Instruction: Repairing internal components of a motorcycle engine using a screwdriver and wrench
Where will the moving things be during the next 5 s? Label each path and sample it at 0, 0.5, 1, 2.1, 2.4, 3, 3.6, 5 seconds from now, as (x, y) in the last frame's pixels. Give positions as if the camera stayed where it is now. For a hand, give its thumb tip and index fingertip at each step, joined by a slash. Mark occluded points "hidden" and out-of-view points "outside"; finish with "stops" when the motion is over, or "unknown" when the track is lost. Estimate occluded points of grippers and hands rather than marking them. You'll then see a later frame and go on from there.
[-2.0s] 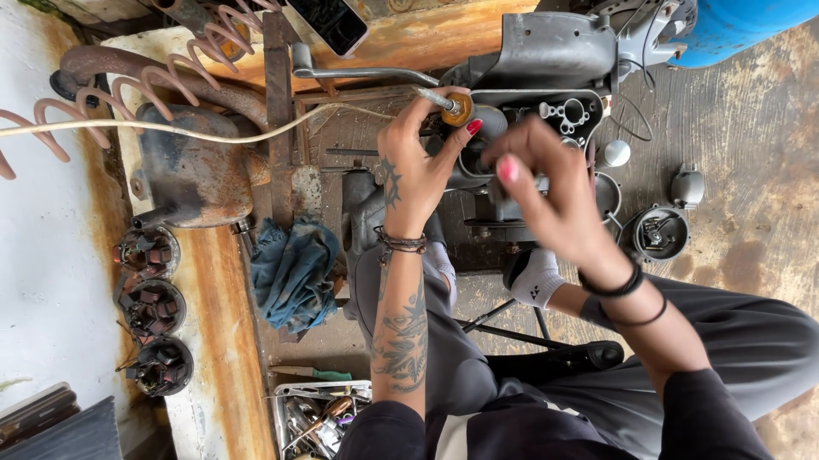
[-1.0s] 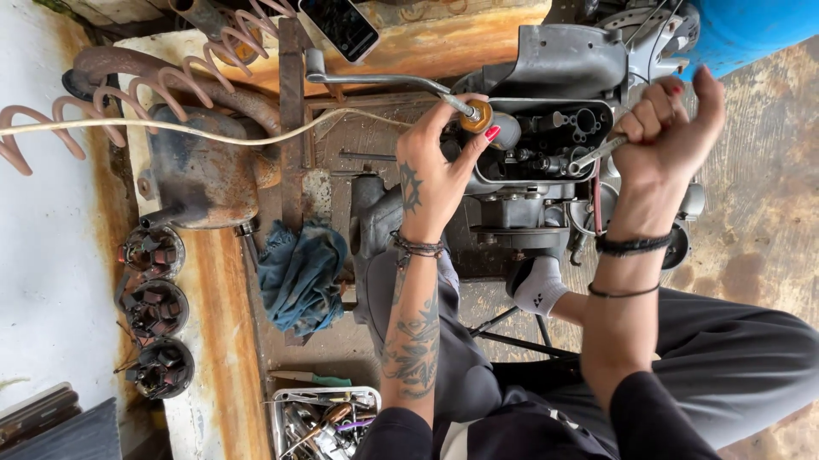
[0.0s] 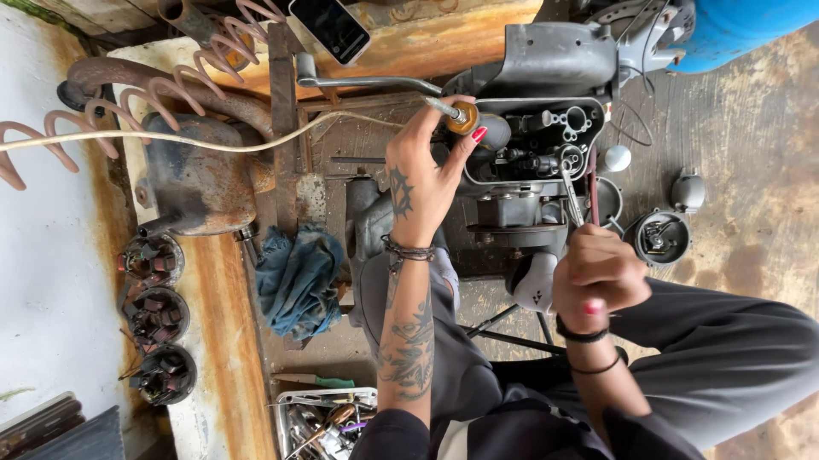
silver combination wrench: (573, 204) (587, 140) hidden (562, 187) (581, 199) (592, 173) (601, 154) (575, 117)
right hand: (579, 303)/(574, 285) (697, 38)/(670, 69) (471, 172)/(483, 194) (497, 254)/(518, 262) (683, 267)/(637, 262) (498, 115)/(483, 120) (719, 115)/(707, 125) (607, 50)/(589, 42)

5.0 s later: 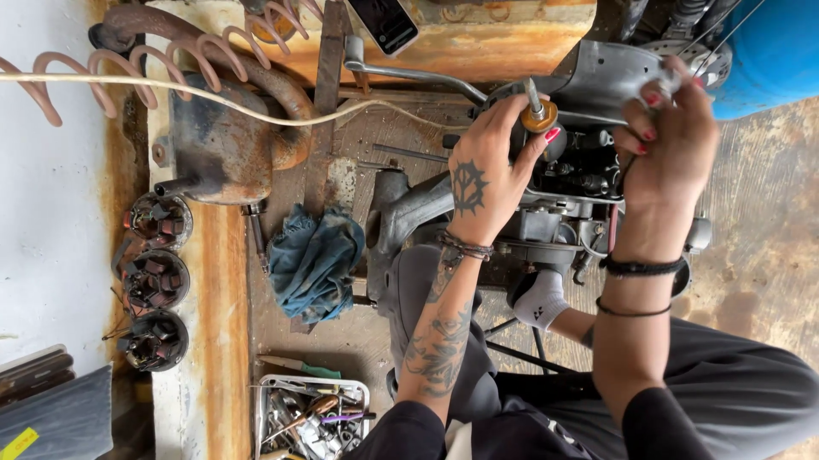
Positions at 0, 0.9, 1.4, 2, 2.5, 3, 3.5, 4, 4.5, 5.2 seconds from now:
silver combination wrench: (636, 138) (649, 209) (642, 208) (632, 207) (631, 210) (630, 214) (661, 183) (649, 199) (636, 217) hidden
right hand: (682, 77)/(666, 67) (724, 218)/(705, 235) (600, 113)/(570, 152) (727, 228)/(684, 260) (625, 115)/(625, 63) (669, 269)/(640, 277) (762, 146)/(726, 142) (539, 150)/(569, 186) (733, 276)/(689, 266) (563, 156)/(574, 158)

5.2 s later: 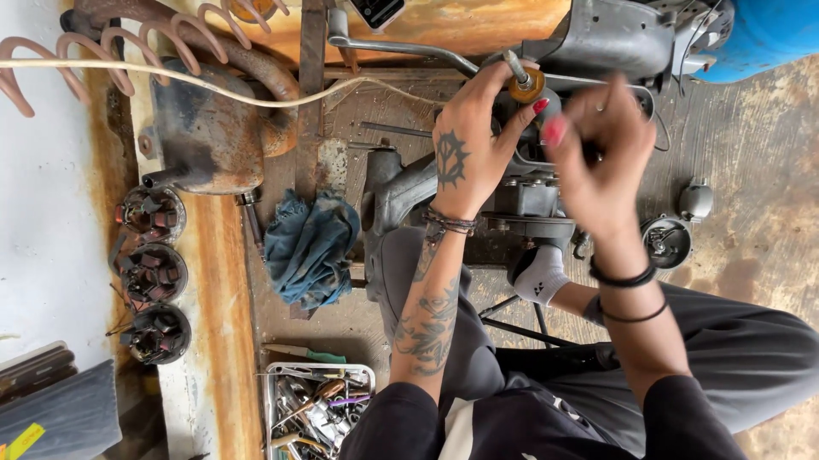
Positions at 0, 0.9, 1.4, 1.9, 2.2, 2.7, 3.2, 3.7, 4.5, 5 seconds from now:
silver combination wrench: hidden (629, 123) (628, 184) (661, 140) (600, 82) (646, 189) (646, 103) (596, 187) (657, 131) (642, 74)
left hand: (542, 98)/(530, 69) (541, 100)/(531, 64) (543, 97)/(529, 71) (537, 100)/(521, 72) (540, 98)/(521, 71) (542, 99)/(522, 71) (540, 99)/(522, 70) (545, 97)/(531, 67) (424, 102)/(415, 67) outside/(363, 1)
right hand: (551, 119)/(564, 122) (644, 21)/(664, 22) (673, 231)/(639, 228) (734, 94)/(709, 97) (605, 93)/(599, 125) (709, 204)/(677, 198) (675, 80)/(668, 50) (576, 168)/(586, 172) (700, 99)/(663, 92) (627, 86)/(617, 94)

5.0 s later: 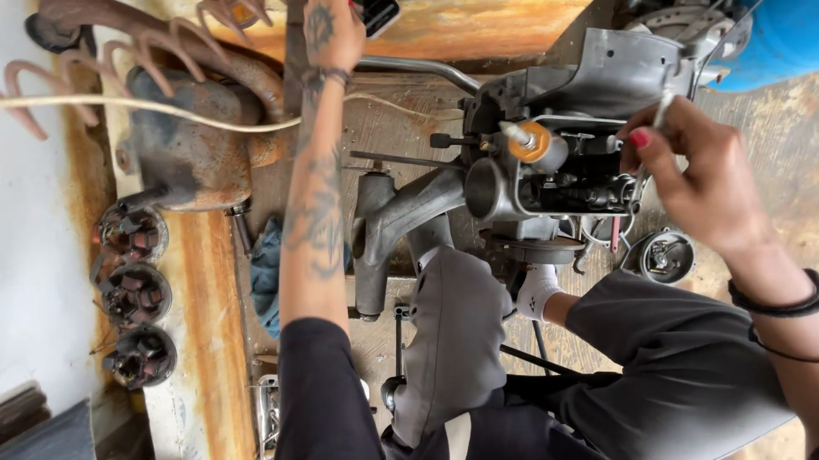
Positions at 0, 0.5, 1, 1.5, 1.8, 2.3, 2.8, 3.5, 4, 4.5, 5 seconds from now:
silver combination wrench: (659, 121) (608, 212) (617, 227) (623, 234) (609, 247) (647, 247) (666, 191) (651, 147) (654, 256) (684, 228) (692, 168)
left hand: (345, 10)/(354, 11) (348, 20)/outside (341, 4)/outside (336, 14)/outside (341, 13)/outside outside (357, 116)/(316, 83) (342, 115)/(312, 83) (292, 130)/(263, 102) (519, 112)/(529, 68) (506, 140)/(592, 120)
right hand: (641, 134)/(629, 140) (614, 217)/(607, 198) (625, 217)/(616, 206) (633, 220)/(618, 214) (617, 241)/(612, 220) (643, 271)/(635, 260) (700, 188)/(701, 178) (667, 106)/(659, 58) (660, 298)/(647, 304) (759, 218)/(743, 228) (742, 123)/(759, 95)

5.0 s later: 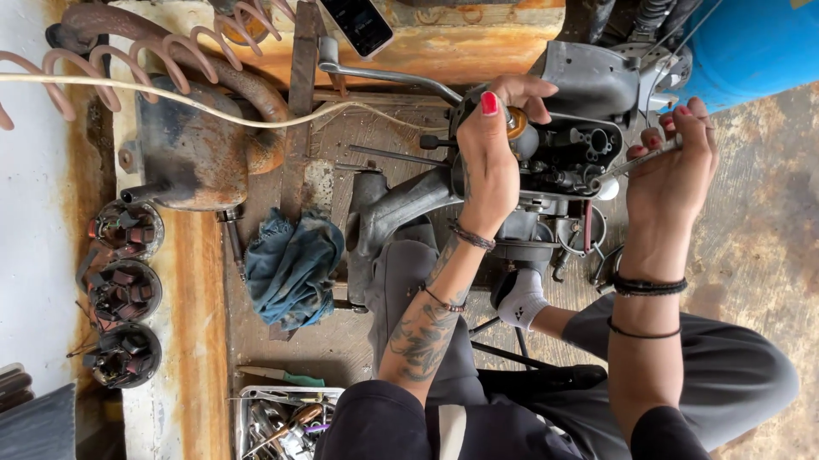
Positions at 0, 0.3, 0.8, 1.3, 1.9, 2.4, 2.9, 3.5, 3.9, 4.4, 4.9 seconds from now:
silver combination wrench: (642, 158) (614, 104) (604, 222) (629, 190) (613, 109) (618, 133) (621, 150) (600, 131) (669, 135) (710, 172) (677, 268)
left hand: (485, 102)/(552, 96) (486, 89)/(553, 89) (483, 90)/(548, 89) (484, 92)/(549, 91) (488, 87)/(554, 88) (484, 91)/(529, 117) (483, 92)/(533, 113) (485, 87)/(538, 112) (486, 86)/(536, 108) (487, 89)/(536, 106) (489, 85)/(520, 100)
right hand: (677, 117)/(689, 97) (607, 105)/(610, 65) (635, 237)/(611, 247) (722, 160)/(690, 153) (607, 77)/(605, 71) (642, 280)/(610, 273) (658, 115)/(662, 127) (609, 94)/(619, 63) (664, 133)/(661, 132) (708, 162)/(689, 171) (658, 261)/(673, 276)

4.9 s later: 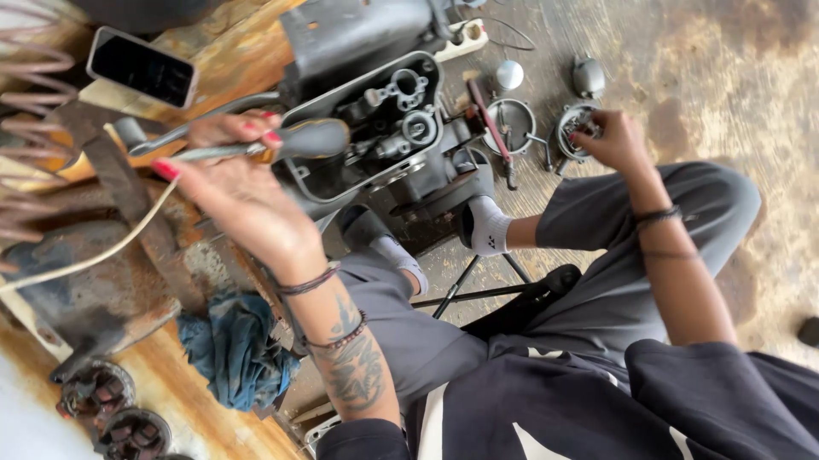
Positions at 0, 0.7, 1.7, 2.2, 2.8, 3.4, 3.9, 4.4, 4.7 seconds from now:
silver combination wrench: (594, 130) (600, 119) (492, 123) (457, 120) (454, 106) (472, 88) (469, 131) stops
left hand: (166, 165)/(243, 134) (173, 154)/(242, 120) (287, 244)/(252, 220) (412, 151)/(405, 111) (424, 151)/(409, 116) (428, 148)/(411, 117) (431, 158)/(415, 126) (426, 148)/(418, 124) (427, 145)/(414, 122)
right hand: (574, 133)/(595, 140) (600, 123)/(596, 100) (484, 133)/(478, 118) (456, 131)/(455, 122) (457, 110)/(457, 111) (482, 84)/(477, 82) (465, 133)/(462, 126) (459, 127)/(460, 124) (456, 134)/(458, 128)

